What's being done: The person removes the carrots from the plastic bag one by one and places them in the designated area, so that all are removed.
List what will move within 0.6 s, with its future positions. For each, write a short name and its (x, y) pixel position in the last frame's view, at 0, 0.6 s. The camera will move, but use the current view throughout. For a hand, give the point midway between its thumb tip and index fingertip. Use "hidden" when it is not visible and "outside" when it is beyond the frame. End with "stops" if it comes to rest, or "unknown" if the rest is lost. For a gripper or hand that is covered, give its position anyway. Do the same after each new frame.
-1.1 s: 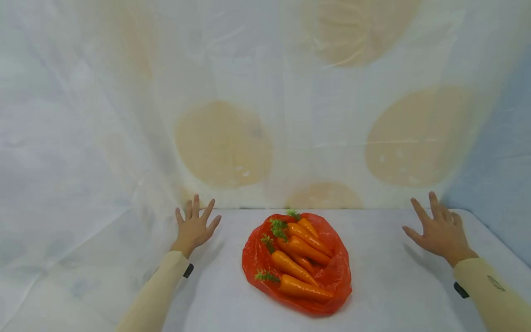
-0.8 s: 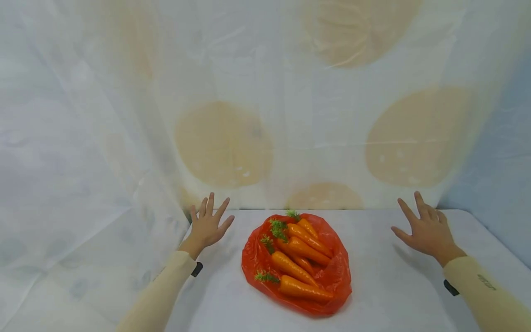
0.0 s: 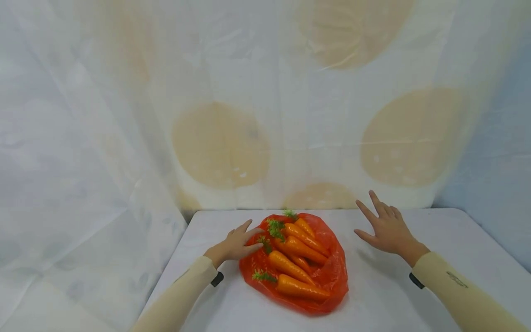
right hand: (358, 217) (328, 225)

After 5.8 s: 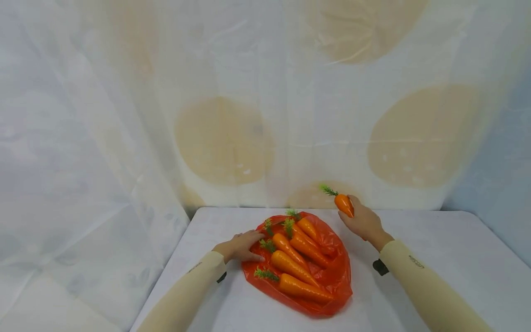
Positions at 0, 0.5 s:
orange carrot with green top: (348, 208) (356, 218)

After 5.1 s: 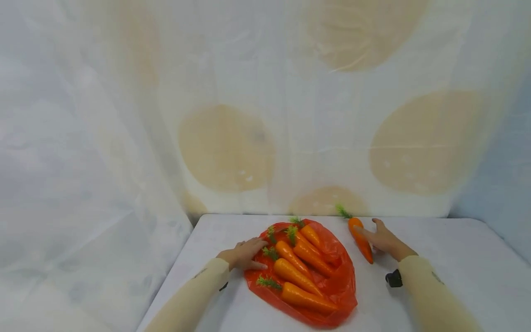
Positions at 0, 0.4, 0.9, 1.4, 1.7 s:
right hand: (367, 224) (382, 219) (376, 221) (359, 220) (346, 220)

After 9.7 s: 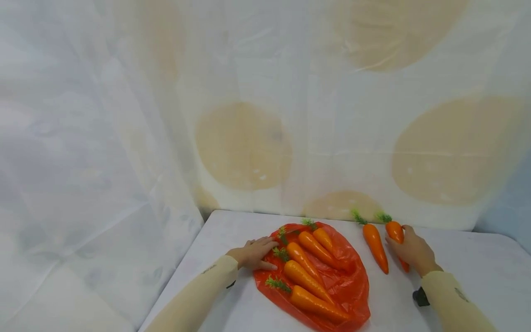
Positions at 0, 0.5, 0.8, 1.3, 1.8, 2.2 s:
right hand: (398, 235) (396, 237) (400, 236) (390, 229) (361, 228) (342, 235)

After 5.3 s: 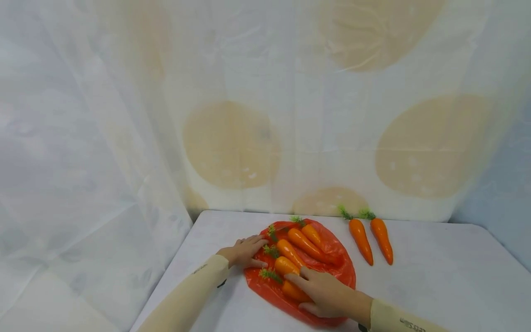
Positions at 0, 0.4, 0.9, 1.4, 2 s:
orange carrot with green top: (299, 294) (296, 297) (296, 282) (299, 268) (317, 245)
right hand: (291, 295) (288, 297) (287, 278) (292, 262) (311, 240)

